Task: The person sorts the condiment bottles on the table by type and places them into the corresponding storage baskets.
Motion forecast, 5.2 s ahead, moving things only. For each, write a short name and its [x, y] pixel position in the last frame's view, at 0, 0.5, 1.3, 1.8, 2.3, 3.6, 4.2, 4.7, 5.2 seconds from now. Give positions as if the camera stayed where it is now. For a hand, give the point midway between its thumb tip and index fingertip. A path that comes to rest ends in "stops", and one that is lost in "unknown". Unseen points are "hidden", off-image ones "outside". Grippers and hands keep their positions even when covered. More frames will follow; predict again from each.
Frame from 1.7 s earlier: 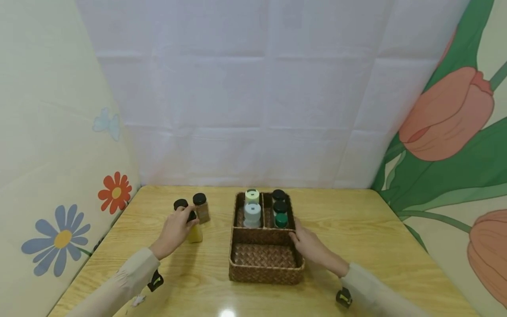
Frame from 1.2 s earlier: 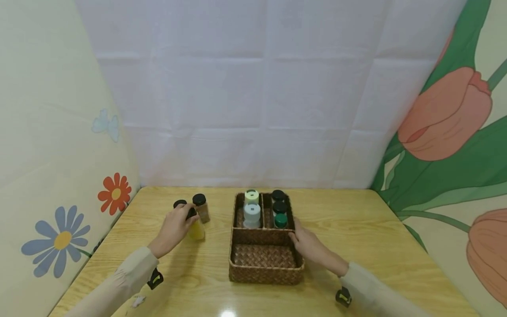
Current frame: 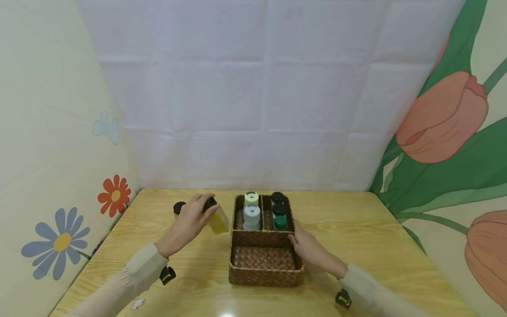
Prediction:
black-capped jar of yellow seasoning: [216, 217] [227, 219] [239, 231] [240, 242] [241, 248] stops
left hand: [227, 200] [240, 202] [255, 215] [257, 227] [260, 234] [263, 242] [259, 235] [254, 232] [242, 226]

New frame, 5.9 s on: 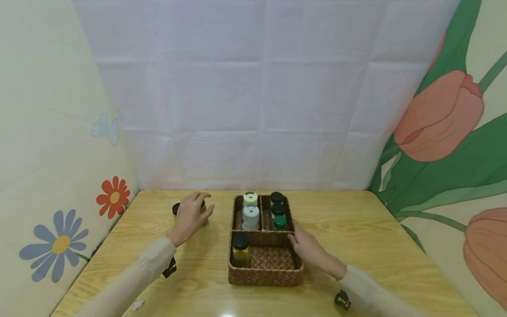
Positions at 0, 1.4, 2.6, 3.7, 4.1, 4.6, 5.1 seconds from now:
black-capped jar of dark brown spice: [202, 211] [200, 211] [203, 209] [208, 206] [214, 206] [220, 206] [223, 205]
left hand: [223, 201] [214, 201] [216, 198] [221, 195] [228, 197] [234, 196] [237, 195]

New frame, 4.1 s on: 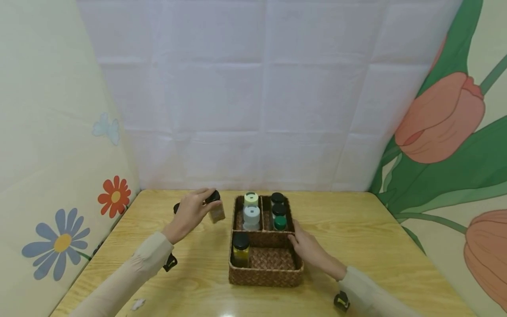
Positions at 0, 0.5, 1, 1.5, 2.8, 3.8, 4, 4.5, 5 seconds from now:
black-capped jar of dark brown spice: [215, 206] [221, 205] [224, 204] [233, 206] [257, 220] [260, 240] [260, 242] [259, 249] [258, 251]
left hand: [229, 197] [235, 196] [238, 195] [248, 197] [273, 211] [280, 230] [280, 233] [279, 239] [278, 243]

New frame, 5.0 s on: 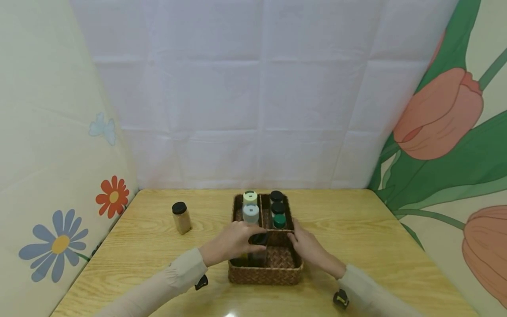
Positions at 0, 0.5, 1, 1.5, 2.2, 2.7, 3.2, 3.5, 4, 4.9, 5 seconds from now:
left hand: [278, 242] [277, 244] [277, 242] [278, 239] [276, 235] [265, 231] [255, 226] [246, 222] [229, 214] [199, 205] [198, 204]

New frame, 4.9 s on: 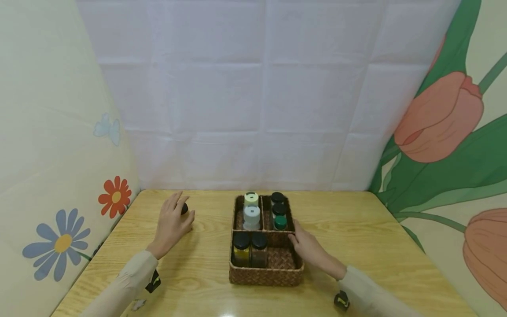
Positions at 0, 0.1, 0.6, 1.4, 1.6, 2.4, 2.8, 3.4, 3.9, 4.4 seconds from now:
black-capped jar of tan powder: [184, 217] [184, 217] [184, 218] [184, 218] [185, 217] [188, 216] [192, 214] [198, 212] [204, 210] [208, 207]
left hand: [201, 205] [200, 205] [197, 207] [197, 210] [197, 210] [200, 208] [205, 205] [213, 203] [218, 200] [223, 196]

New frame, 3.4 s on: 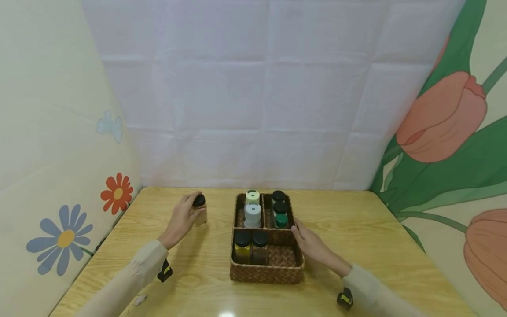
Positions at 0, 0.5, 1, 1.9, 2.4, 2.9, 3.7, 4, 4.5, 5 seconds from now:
black-capped jar of tan powder: [200, 210] [205, 208] [210, 204] [220, 203] [229, 201] [239, 201] [255, 203] [262, 207] [272, 216] [279, 228]
left hand: [214, 201] [219, 198] [224, 194] [235, 193] [244, 191] [254, 190] [272, 194] [279, 198] [291, 205] [300, 222]

